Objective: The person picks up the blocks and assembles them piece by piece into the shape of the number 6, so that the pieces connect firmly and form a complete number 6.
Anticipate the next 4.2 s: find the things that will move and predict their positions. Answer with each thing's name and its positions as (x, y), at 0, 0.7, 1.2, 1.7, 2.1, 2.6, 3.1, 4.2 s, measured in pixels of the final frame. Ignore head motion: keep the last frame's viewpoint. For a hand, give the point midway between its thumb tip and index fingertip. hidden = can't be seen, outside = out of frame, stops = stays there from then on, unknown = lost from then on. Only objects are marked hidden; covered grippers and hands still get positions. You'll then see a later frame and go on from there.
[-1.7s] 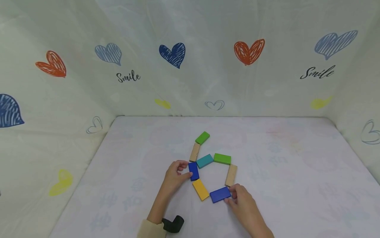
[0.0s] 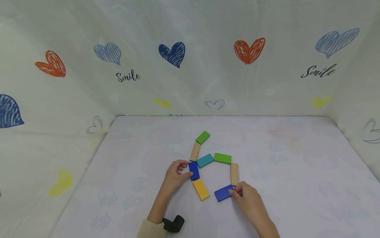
right hand: (232, 195) (235, 196) (228, 190) (202, 188) (201, 188) (202, 188) (202, 188) (223, 199)

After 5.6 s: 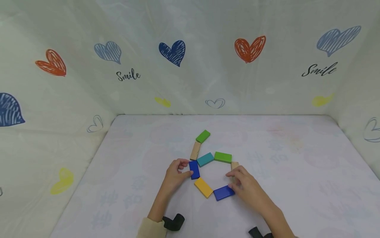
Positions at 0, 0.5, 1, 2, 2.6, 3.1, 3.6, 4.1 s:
natural wood block: (235, 166) (236, 174) stops
right hand: (227, 183) (237, 169) (237, 170) (238, 166) (227, 157) (229, 157) stops

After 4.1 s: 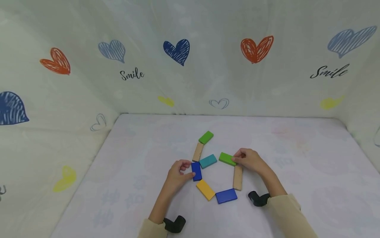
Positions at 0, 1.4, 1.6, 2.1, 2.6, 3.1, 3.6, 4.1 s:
right hand: (233, 160) (211, 157) (210, 159) (211, 158) (211, 157) (212, 156) (213, 156) (215, 156)

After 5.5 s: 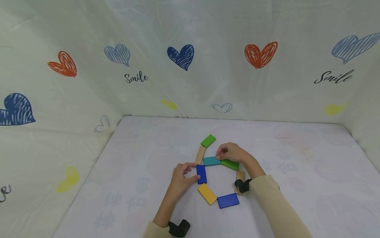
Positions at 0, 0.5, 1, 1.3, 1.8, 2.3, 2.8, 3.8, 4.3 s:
left hand: (197, 173) (196, 173) (194, 172) (191, 165) (196, 159) stops
right hand: (216, 159) (216, 159) (216, 157) (217, 149) (210, 139) (211, 138) (211, 139) (212, 141) (212, 141)

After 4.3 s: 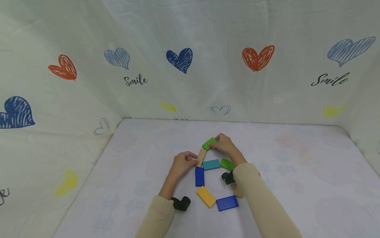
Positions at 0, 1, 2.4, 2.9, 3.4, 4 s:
right hand: (212, 143) (229, 166) (241, 175) (241, 178) (241, 179) unknown

